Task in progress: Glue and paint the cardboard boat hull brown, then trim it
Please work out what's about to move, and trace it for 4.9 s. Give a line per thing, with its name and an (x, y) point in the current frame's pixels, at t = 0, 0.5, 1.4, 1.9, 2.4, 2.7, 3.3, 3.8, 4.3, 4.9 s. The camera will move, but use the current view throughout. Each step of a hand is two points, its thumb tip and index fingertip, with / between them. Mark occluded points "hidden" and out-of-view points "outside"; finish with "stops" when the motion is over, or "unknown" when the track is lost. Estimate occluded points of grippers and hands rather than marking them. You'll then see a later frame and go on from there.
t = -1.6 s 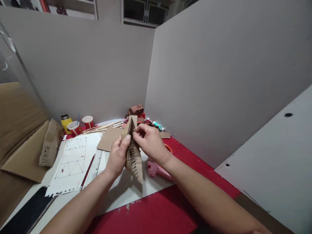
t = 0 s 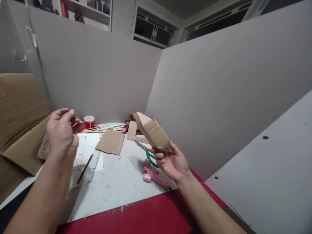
cardboard boat hull: (154, 133) (140, 143) (157, 166) (146, 157) (144, 153) (132, 150) (125, 141) (135, 149) (141, 165) (130, 143)
left hand: (77, 113)/(69, 111) (127, 133)/(132, 129) (149, 157)/(139, 156) (140, 139)/(141, 142) (148, 146)/(138, 128) (128, 127)/(128, 119) (125, 130)/(126, 113) (135, 147)/(137, 140) (140, 159)/(150, 154) (139, 145)/(135, 138)
right hand: (167, 141)/(156, 143) (155, 151)/(141, 158) (166, 161)/(159, 159) (150, 148)/(143, 148) (145, 140)/(142, 143) (151, 132)/(146, 134) (133, 155)/(124, 146) (154, 159)/(163, 145) (158, 166)/(163, 151) (149, 152)/(142, 146)

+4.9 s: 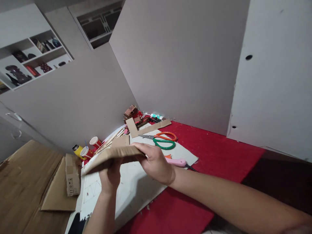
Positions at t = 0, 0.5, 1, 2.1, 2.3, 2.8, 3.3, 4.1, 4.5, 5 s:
cardboard boat hull: (113, 157) (135, 160) (143, 193) (136, 192) (137, 189) (138, 193) (136, 193) (139, 189) stops
left hand: (120, 154)/(118, 148) (116, 153)/(113, 148) (147, 211)/(146, 196) (138, 206)/(143, 198) (137, 203)/(142, 196) (139, 202)/(144, 197) (140, 202)/(145, 201) (138, 200)/(143, 194) (139, 202)/(143, 191) (144, 198)/(147, 185)
right hand: (136, 153)/(127, 151) (140, 159)/(142, 158) (148, 179)/(146, 180) (152, 198)/(152, 198) (143, 184)/(143, 182) (139, 185)/(144, 186) (135, 186)/(141, 188) (135, 176)/(141, 176) (147, 178)/(153, 183) (150, 180)/(152, 184)

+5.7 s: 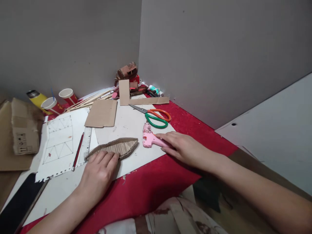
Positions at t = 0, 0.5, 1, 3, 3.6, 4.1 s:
cardboard boat hull: (114, 150) (114, 150) (109, 149) (120, 140) (117, 141) (119, 140)
pink hot glue gun: (154, 139) (187, 122) (184, 119) stops
red paper cup of brown paint: (52, 107) (52, 107) (52, 107) (48, 106) (35, 102) (102, 113)
thin blue paintbrush: (53, 95) (53, 95) hidden (48, 93) (36, 86) (116, 109)
left hand: (111, 162)/(117, 155) (105, 163)/(113, 162) (85, 149)/(96, 141) (53, 103)/(47, 102) (32, 96)/(22, 95) (108, 120)/(97, 104)
right hand: (162, 147)/(155, 139) (194, 125)/(190, 120) (173, 127)/(170, 122) (118, 154)/(120, 155) (126, 136)/(121, 139) (129, 125)/(126, 104)

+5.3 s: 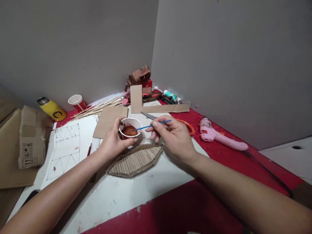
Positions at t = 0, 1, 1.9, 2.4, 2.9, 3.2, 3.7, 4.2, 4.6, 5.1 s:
thin blue paintbrush: (150, 126) (152, 123) (150, 124) (152, 125) (152, 125) (153, 125) (150, 124) (150, 139) (144, 154) (157, 147)
left hand: (136, 139)/(128, 121) (112, 162)/(110, 155) (117, 163)/(120, 164) (116, 163)/(120, 162) (116, 163)/(119, 162) (117, 163)/(120, 162) (117, 164)/(120, 163) (115, 166)/(119, 163) (115, 167)/(119, 165) (116, 168)/(120, 166)
right hand: (152, 121)/(153, 126) (156, 115)/(158, 122) (156, 118)/(159, 123) (157, 120)/(160, 124) (157, 120)/(158, 123) (157, 119)/(158, 122) (161, 122)/(157, 123) (157, 133)/(158, 134) (143, 153)/(144, 157) (154, 148)/(154, 154)

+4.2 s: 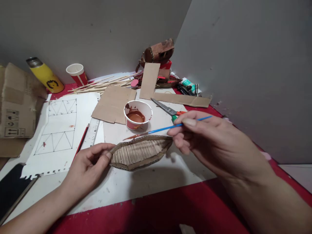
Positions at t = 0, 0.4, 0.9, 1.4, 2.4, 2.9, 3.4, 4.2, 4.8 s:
thin blue paintbrush: (167, 128) (153, 146) (171, 140) (149, 154) (152, 170) (141, 169) (150, 143) (163, 101) (174, 107)
right hand: (180, 121)/(179, 124) (152, 143)/(150, 149) (166, 140)/(164, 147) (157, 156)/(147, 156) (168, 179)/(150, 173) (166, 184)/(148, 181) unknown

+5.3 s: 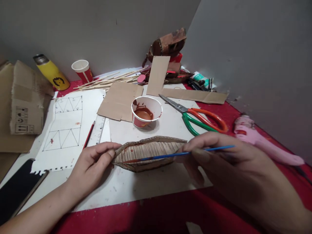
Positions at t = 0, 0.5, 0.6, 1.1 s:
thin blue paintbrush: (175, 155) (160, 159) (162, 161) (162, 164)
right hand: (185, 147)/(186, 156) (177, 163)/(170, 160) (177, 167)/(169, 164) (181, 171)/(173, 165)

